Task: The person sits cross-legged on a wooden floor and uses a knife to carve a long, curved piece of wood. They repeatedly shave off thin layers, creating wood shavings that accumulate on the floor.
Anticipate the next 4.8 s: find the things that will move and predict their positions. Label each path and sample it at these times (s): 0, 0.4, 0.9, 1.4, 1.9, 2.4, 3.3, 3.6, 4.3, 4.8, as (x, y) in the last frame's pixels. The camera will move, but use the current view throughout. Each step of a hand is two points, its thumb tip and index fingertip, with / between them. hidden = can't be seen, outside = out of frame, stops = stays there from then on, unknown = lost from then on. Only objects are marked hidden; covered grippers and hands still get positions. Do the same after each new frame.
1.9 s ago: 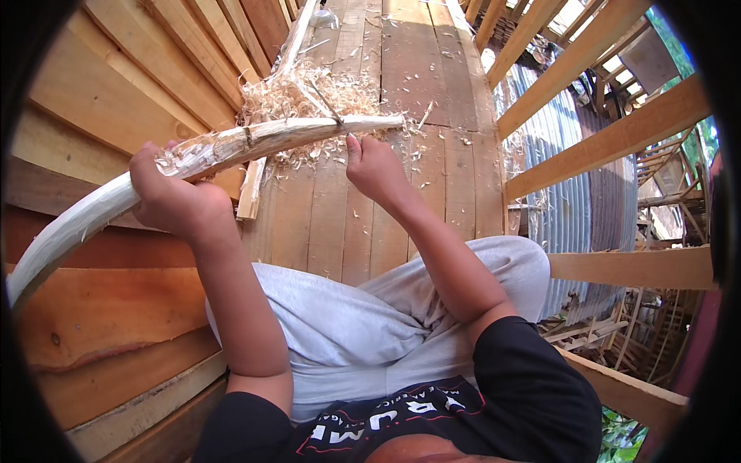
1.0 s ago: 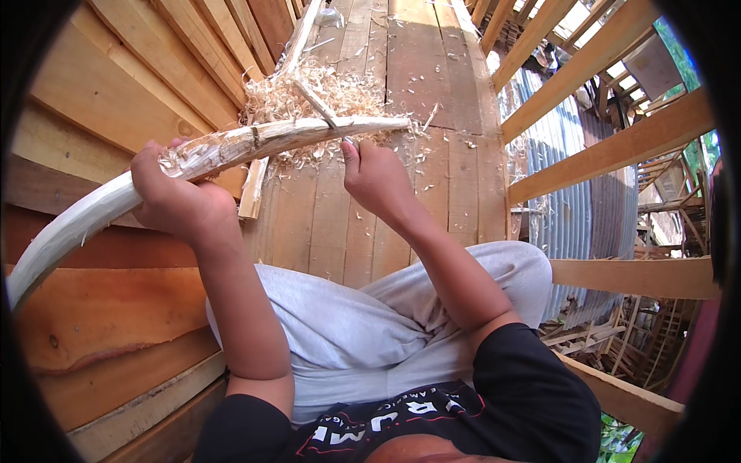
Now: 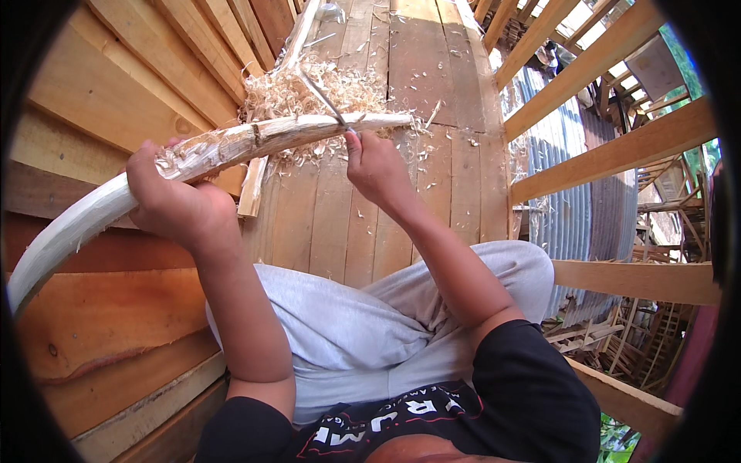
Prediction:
carving knife: (338, 116) (319, 123) (334, 118) (357, 112) (378, 119) (362, 120) (358, 121) (368, 126) (354, 122) (393, 126)
left hand: (143, 145)/(148, 147) (141, 148)/(145, 150) (140, 147)/(144, 149) (138, 148)/(145, 146) (151, 174)/(139, 184) (164, 176)/(147, 175) (165, 172)/(146, 171) (166, 171)/(148, 170) (165, 168)/(147, 169) (173, 159)/(155, 160)
right hand: (348, 138)/(357, 154) (345, 140)/(355, 157) (348, 137)/(355, 158) (364, 129)/(367, 146) (386, 127)/(391, 147) (371, 131)/(386, 155) (368, 136)/(378, 161) (378, 138)/(387, 163) (364, 133)/(377, 161) (400, 142)/(406, 158)

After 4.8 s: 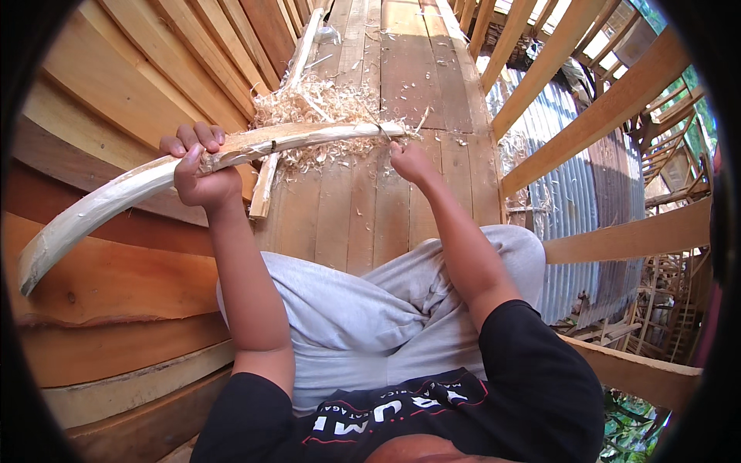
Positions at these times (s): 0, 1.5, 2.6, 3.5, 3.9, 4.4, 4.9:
carving knife: (383, 132) (327, 132) (394, 130) (355, 122) (357, 122) (360, 127) (358, 133)
right hand: (390, 145)/(398, 160) (345, 145)/(358, 166) (400, 142)/(406, 160) (364, 135)/(372, 155) (364, 136)/(375, 158) (370, 140)/(381, 161) (368, 145)/(380, 167)

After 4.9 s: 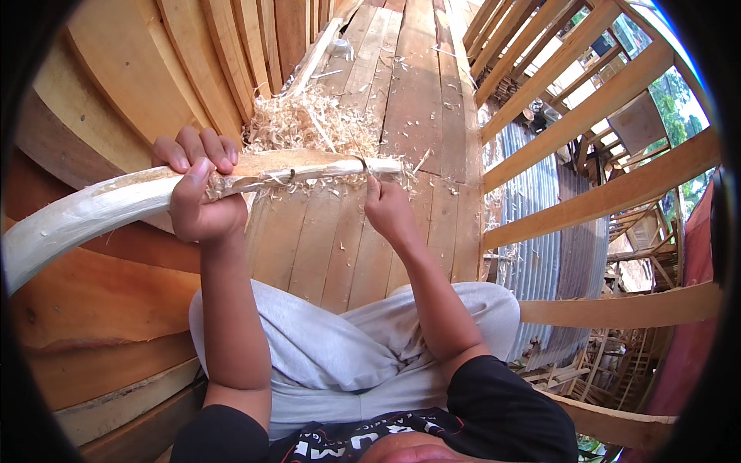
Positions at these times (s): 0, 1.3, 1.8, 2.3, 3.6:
long curved piece of wood: (218, 178) (217, 156) (214, 162) stops
left hand: (201, 168)/(182, 164) (202, 130)/(184, 144) (204, 135)/(184, 146) (208, 141)/(186, 151) (199, 142)/(180, 148)
right hand: (371, 180)/(377, 204) (371, 173)/(375, 189) stops

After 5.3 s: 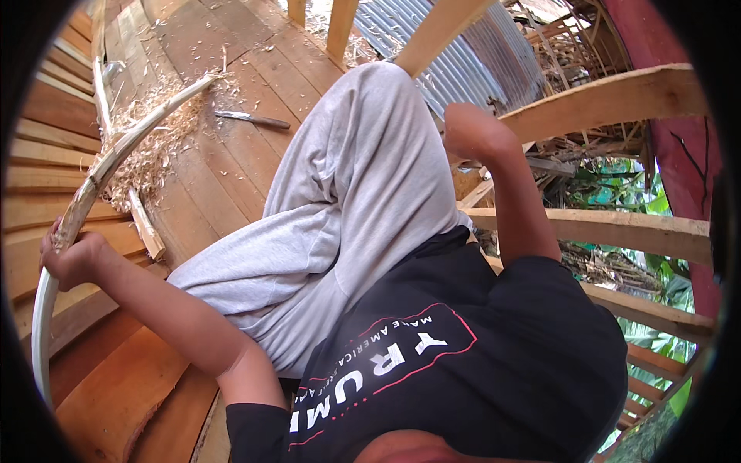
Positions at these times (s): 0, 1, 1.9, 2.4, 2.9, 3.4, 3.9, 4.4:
long curved piece of wood: (86, 197) (91, 187) (72, 248) (72, 238) (71, 241) (69, 250) (70, 250) (72, 241)
carving knife: (252, 119) (252, 119) (248, 120) (230, 75) (178, 105) (164, 120) (173, 113) (178, 113)
left hand: (46, 239)/(51, 239) (50, 225)/(55, 228) (63, 231)/(62, 250) stops
right hand: (442, 129)/(450, 136) (445, 208)/(445, 205) (272, 125)/(275, 123) (241, 94)/(247, 91) (189, 119)/(195, 109) (177, 130)/(183, 127) (184, 116)/(189, 119) (194, 122)/(197, 118)

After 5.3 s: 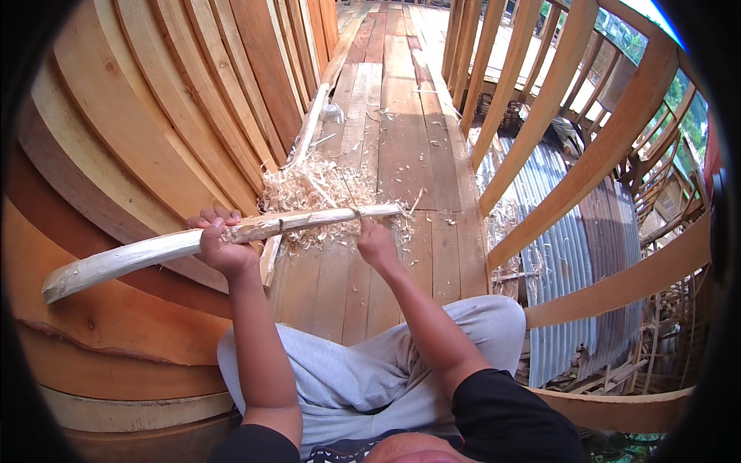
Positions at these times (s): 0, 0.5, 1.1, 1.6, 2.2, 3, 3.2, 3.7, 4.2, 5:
carving knife: (358, 213) (339, 215) (356, 212) (339, 223) (373, 215) (340, 215) stops
left hand: (219, 221)/(206, 225) (220, 217)/(206, 222) (217, 225)/(204, 229) (214, 229)/(203, 234) (217, 229)/(204, 231) (209, 232)/(201, 233) (200, 217)/(201, 219) stops
right hand: (357, 221)/(359, 236) (349, 230)/(357, 241) (359, 223)/(365, 232) (355, 231)/(362, 239) (376, 228)/(380, 238) (354, 226)/(361, 240) (347, 230)/(354, 241) stops

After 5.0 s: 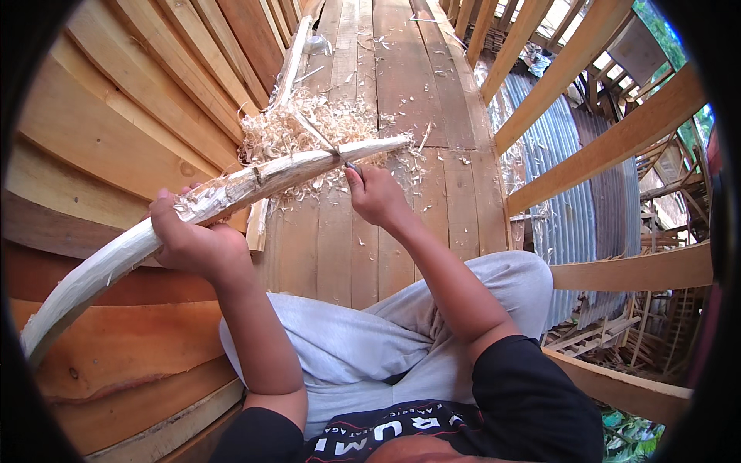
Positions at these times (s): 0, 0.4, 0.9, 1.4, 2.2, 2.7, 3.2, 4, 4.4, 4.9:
carving knife: (338, 154) (340, 152) (340, 154) (345, 154) (338, 153) (355, 151) (361, 148) (372, 142) (344, 143) (343, 143)
left hand: (160, 193)/(167, 191) (163, 191)/(167, 190) (161, 192)/(165, 189) (162, 192)/(168, 190) (165, 197)/(177, 193) (174, 204)/(182, 203) (176, 202)/(182, 199) (177, 211)/(183, 206) (176, 210)/(185, 205) (173, 196)/(188, 198)
right hand: (348, 172)/(359, 188) (351, 168)/(361, 183) (349, 169)/(361, 184) (352, 170)/(363, 185) (351, 170)/(359, 185) (354, 166)/(366, 184) (367, 160)/(377, 180) (374, 161)/(382, 179) (350, 164)/(362, 184) (354, 162)/(366, 180)

